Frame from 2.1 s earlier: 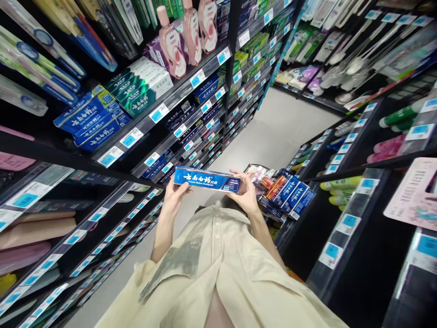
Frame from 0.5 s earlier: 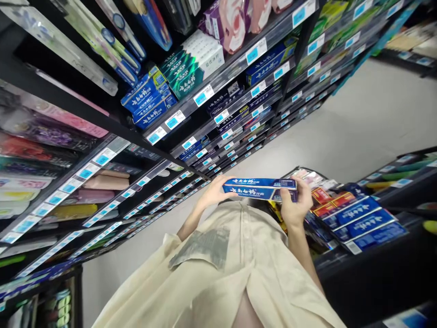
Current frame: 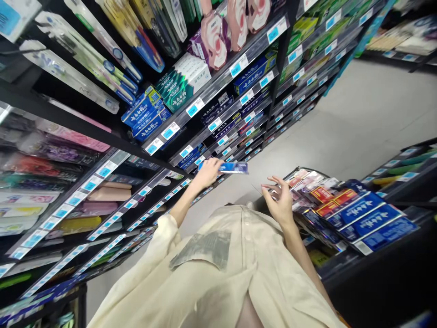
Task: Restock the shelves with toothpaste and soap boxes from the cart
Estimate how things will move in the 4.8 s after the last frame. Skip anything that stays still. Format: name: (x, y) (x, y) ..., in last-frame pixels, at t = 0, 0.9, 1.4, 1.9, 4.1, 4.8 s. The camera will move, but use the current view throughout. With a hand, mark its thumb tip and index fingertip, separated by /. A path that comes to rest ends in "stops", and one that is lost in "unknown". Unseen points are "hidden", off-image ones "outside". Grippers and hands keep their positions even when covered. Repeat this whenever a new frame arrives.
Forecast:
blue toothpaste box: (229, 168) (177, 136) (181, 135) (180, 134) hidden hidden
blue toothpaste box: (355, 210) (355, 210) (355, 210) (355, 210) hidden (209, 195)
left hand: (221, 171)/(225, 164) (173, 142)/(169, 141) (174, 140)/(172, 141) (179, 140)/(171, 134) (239, 200)/(241, 196) (207, 195)/(208, 186)
right hand: (261, 189)/(271, 177) (263, 200)/(261, 199) (260, 199)/(257, 198) (281, 202)/(282, 198) unknown

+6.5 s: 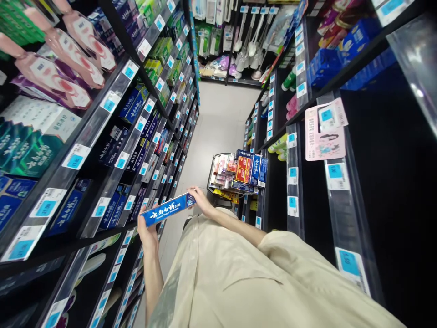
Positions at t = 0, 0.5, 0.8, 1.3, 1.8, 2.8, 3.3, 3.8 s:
blue toothpaste box: (169, 209) (163, 219) (159, 223) (155, 224) (142, 248) (136, 260) (137, 258) (136, 250)
left hand: (141, 216)/(145, 206) (120, 234)/(130, 218) (109, 244)/(118, 225) (108, 239)/(114, 224) (93, 268)/(91, 252) (63, 312)/(58, 287) (75, 301)/(66, 285) (75, 288)/(79, 274)
right hand: (187, 192)/(187, 192) (180, 202)/(180, 200) (176, 203)/(177, 200) (173, 222)/(176, 201) (174, 236)/(163, 255) (175, 235)/(175, 244) (174, 235)/(175, 242) (174, 233)/(171, 232)

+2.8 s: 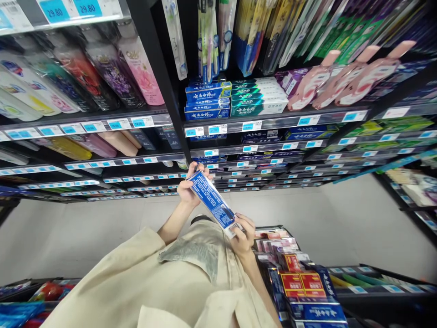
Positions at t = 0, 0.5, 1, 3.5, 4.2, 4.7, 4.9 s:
blue toothpaste box: (215, 203) (216, 203) (220, 200) (243, 239) (246, 239) (219, 219) (218, 202)
left hand: (192, 177)/(197, 165) (196, 180)/(198, 168) (201, 175)/(202, 171) (244, 247)/(261, 240) (244, 246)/(262, 240) (237, 235)/(245, 205) (225, 216)/(228, 185)
right hand: (230, 224)/(229, 230) (231, 224)/(231, 229) (233, 224)/(238, 223) unknown

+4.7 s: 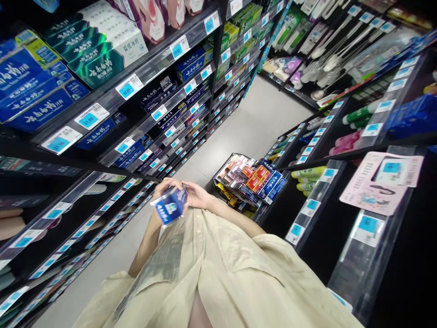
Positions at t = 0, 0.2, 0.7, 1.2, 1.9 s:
blue toothpaste box: (171, 205) (156, 195) (168, 185) (171, 184) (184, 185)
left hand: (191, 205)/(174, 179) (161, 206)/(143, 176) (159, 192)/(145, 166) (158, 194)/(150, 162) (189, 191)/(188, 175)
right hand: (180, 181)/(178, 187) (185, 180)/(182, 188) (198, 175)/(190, 174) (196, 176)/(192, 172) (198, 175)/(199, 170)

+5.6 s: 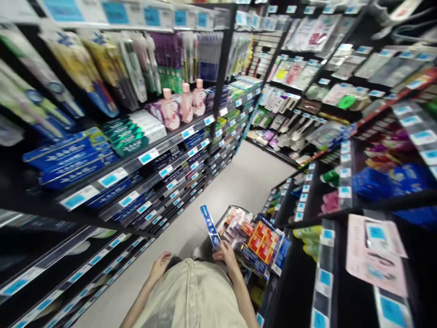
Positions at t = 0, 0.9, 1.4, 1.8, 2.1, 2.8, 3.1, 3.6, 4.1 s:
blue toothpaste box: (210, 228) (139, 249) (133, 256) (127, 263) (146, 261) (163, 276) (160, 288) (149, 271) (122, 251)
left hand: (169, 256)/(171, 254) (125, 237)/(126, 235) unknown
right hand: (217, 242)/(217, 245) (149, 261)/(149, 252) unknown

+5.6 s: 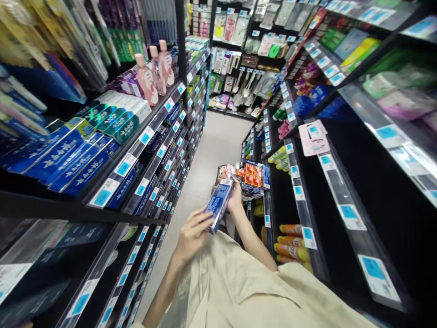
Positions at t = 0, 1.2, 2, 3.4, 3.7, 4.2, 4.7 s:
blue toothpaste box: (218, 205) (228, 220) (213, 205) (201, 210) (208, 200) (204, 186) (151, 175)
left hand: (210, 230)/(209, 220) (232, 250)/(243, 246) (203, 221)/(195, 209) (152, 194)/(148, 189) (135, 191)/(127, 187) (136, 189)/(129, 186) (145, 205)/(139, 197)
right hand: (231, 175)/(223, 177) (218, 177)/(206, 180) (230, 183)/(222, 184) (211, 208)/(211, 208) (219, 201)/(219, 198) (214, 189)/(212, 181) (163, 177)/(160, 167)

